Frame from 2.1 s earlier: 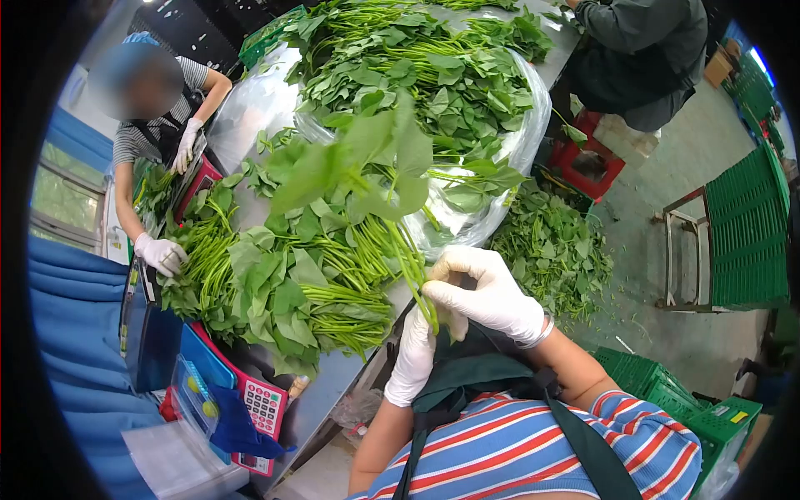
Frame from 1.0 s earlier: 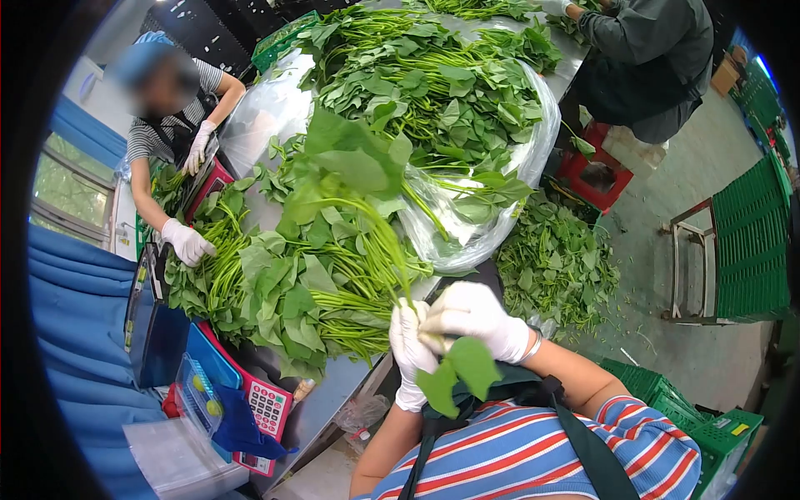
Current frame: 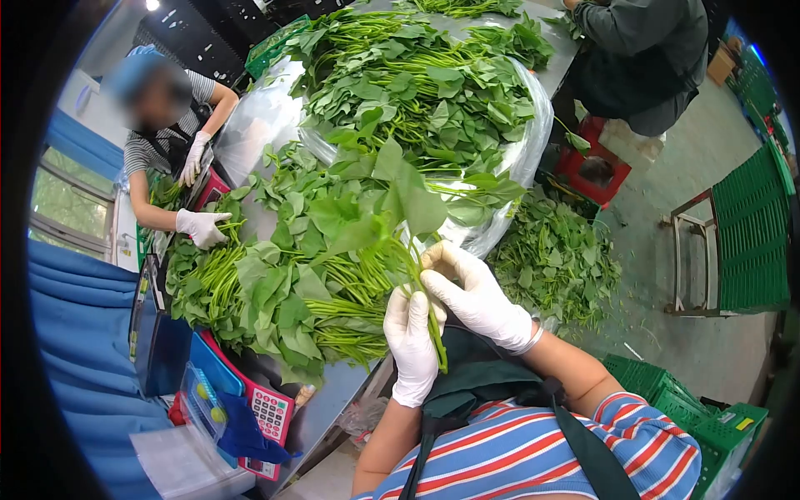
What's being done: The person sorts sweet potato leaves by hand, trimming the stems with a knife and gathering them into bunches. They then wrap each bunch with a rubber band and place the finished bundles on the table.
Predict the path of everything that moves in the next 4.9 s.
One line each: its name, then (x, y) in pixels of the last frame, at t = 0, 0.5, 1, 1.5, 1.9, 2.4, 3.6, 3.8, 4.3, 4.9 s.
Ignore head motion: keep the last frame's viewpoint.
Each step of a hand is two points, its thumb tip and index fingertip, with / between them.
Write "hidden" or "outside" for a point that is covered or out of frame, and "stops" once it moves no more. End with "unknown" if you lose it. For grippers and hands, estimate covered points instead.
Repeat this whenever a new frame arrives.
bunch of sweet potato leaves: (390, 237) (367, 257) (408, 274) (461, 232) (451, 226) (434, 226) (406, 233) (393, 234) (408, 233) (430, 248)
left hand: (415, 293)/(426, 286) (405, 297)/(412, 291) (421, 309)/(421, 303) (458, 313)/(461, 307) (463, 316)/(461, 307) (454, 312)/(449, 306) (428, 311)/(434, 300) (418, 311)/(426, 298) (445, 325)/(451, 313) (462, 321)/(437, 292)
right hand: (424, 277)/(422, 270) (473, 277)/(464, 266) (460, 269)/(448, 260) (463, 270)/(445, 264) (459, 278)/(435, 270) (456, 276)/(443, 266) (462, 307)/(447, 320) (456, 335)/(450, 339) (518, 241)/(491, 229) (448, 294)/(450, 283)

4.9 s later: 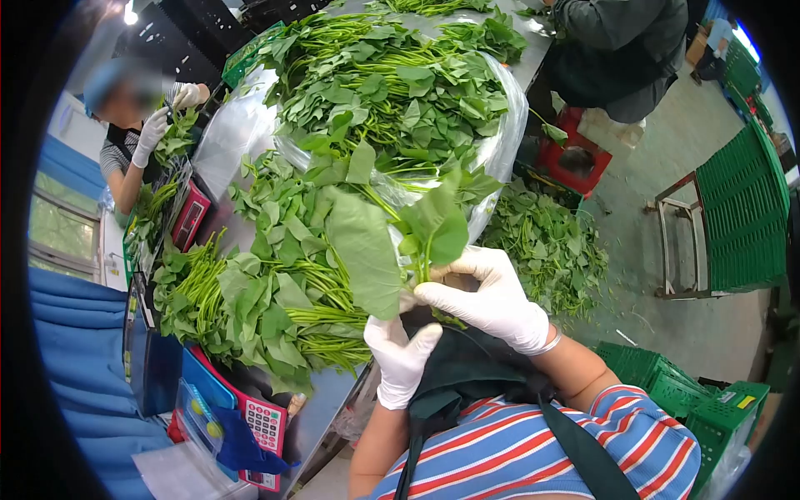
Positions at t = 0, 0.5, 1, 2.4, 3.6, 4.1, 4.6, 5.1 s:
bunch of sweet potato leaves: (402, 250) (386, 264) (390, 262) (273, 340) (284, 289) (273, 286) (280, 295) (286, 300)
sweet potato sprig: hidden hidden hidden hidden (367, 187) (366, 170) (340, 210) (290, 237)
left hand: (440, 322)/(414, 294) (427, 306)/(401, 289) (430, 300)/(410, 289) (296, 350)/(288, 336) (347, 309)/(357, 325) (348, 293)/(367, 279) (348, 303)/(369, 282) (347, 309)/(364, 282)
right hand: (422, 295)/(425, 284) (428, 262)/(411, 235) (443, 260)/(427, 246) (395, 338)/(393, 330) (425, 222)/(424, 224) (420, 265)/(405, 279) (411, 276)/(399, 290) (393, 302)/(387, 304)

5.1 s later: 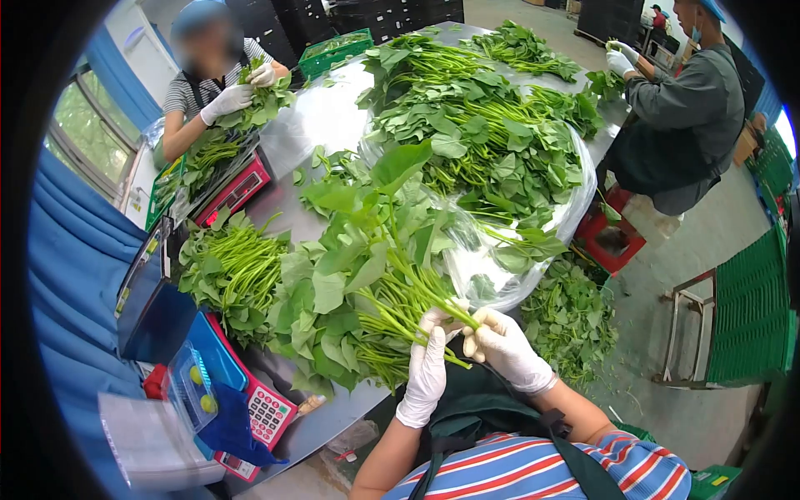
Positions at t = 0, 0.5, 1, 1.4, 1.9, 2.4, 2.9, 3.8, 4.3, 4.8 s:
bunch of sweet potato leaves: (369, 302) (380, 303) (386, 279) (374, 293) (294, 341) (293, 332) (295, 329) (414, 266) (412, 265) (410, 256)
sweet potato sprig: (394, 244) (418, 266) hidden hidden hidden hidden hidden hidden hidden hidden
sweet potato sprig: hidden hidden hidden hidden hidden hidden (448, 211) (557, 235) (527, 237) (497, 224)
left hand: (435, 327)/(450, 307) (445, 340)/(457, 323) (445, 342)/(461, 324) (438, 335)/(455, 335) (340, 342)/(363, 358) (364, 339)/(382, 354) (367, 338)/(388, 348) (487, 315)/(499, 315) (491, 301)/(493, 291) (481, 296)/(484, 287)
right hand: (481, 330)/(469, 331) (467, 352)/(454, 357) (458, 352)/(455, 366) (448, 369)/(443, 350) (423, 307)/(434, 293) (412, 287)/(421, 269) (466, 231)/(464, 223) (559, 276)/(549, 257) (520, 302)/(507, 279) (504, 327)/(499, 322)

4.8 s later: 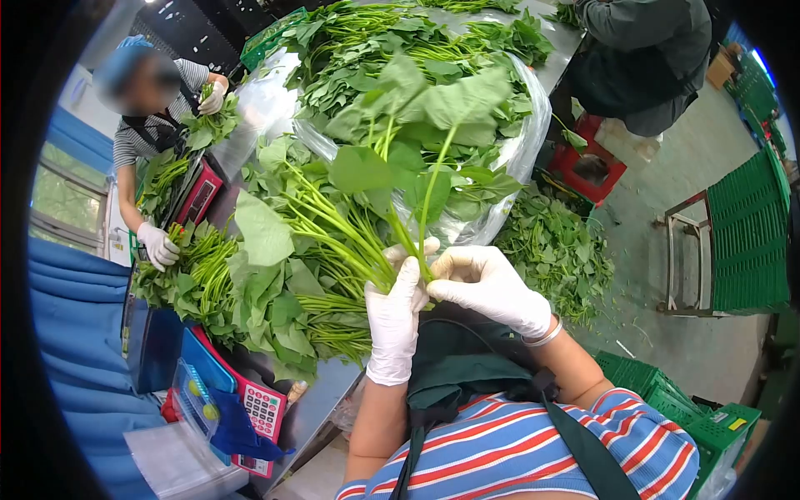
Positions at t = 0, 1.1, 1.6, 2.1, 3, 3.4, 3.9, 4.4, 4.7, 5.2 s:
bunch of sweet potato leaves: (319, 231) (272, 276) (257, 300) (301, 278) (270, 289) (264, 288) (287, 265) (287, 263) (276, 268) (292, 282)
sweet potato sprig: (406, 175) (344, 213) (440, 124) (486, 119) hidden hidden hidden hidden hidden hidden
sweet potato sprig: hidden hidden hidden hidden hidden hidden hidden (387, 174) (376, 126) (332, 196)
left hand: (405, 258)/(408, 247) (401, 278)/(391, 270) (335, 290)/(364, 304) (379, 280)/(406, 275) (314, 297)/(330, 296) (330, 295)/(343, 291) (353, 279)/(364, 277) (352, 276)/(362, 271) (343, 281)/(352, 275) (351, 284)/(358, 260)
right hand: (434, 289)/(432, 283) (444, 252)/(424, 260) (465, 245)/(448, 253) (477, 249)/(461, 261) (387, 253)/(392, 245) (404, 214)/(406, 213) (386, 247)/(391, 233) (432, 192)/(433, 191) (416, 204)/(404, 221) (389, 278)/(386, 280)

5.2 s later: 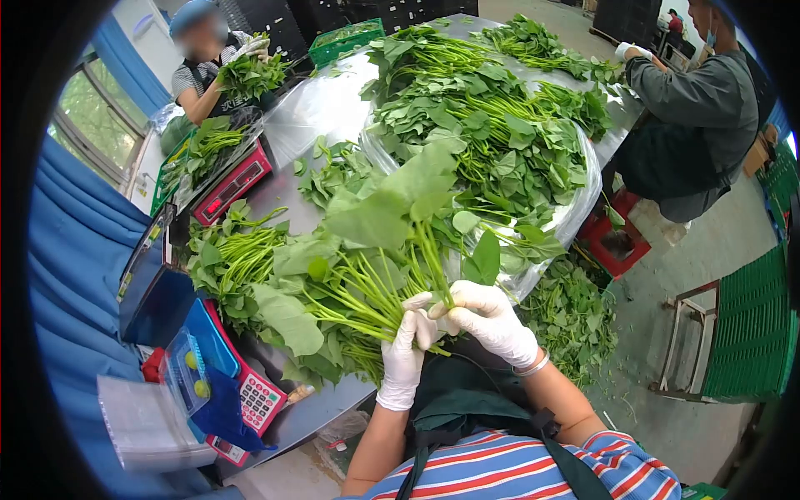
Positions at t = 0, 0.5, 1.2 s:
bunch of sweet potato leaves: (344, 294) (337, 289) (318, 300)
left hand: (405, 311)/(413, 289) (396, 312)/(414, 300) (367, 320)/(384, 319)
right hand: (449, 315)/(443, 316) (439, 332)/(449, 351) (463, 291)/(481, 273)

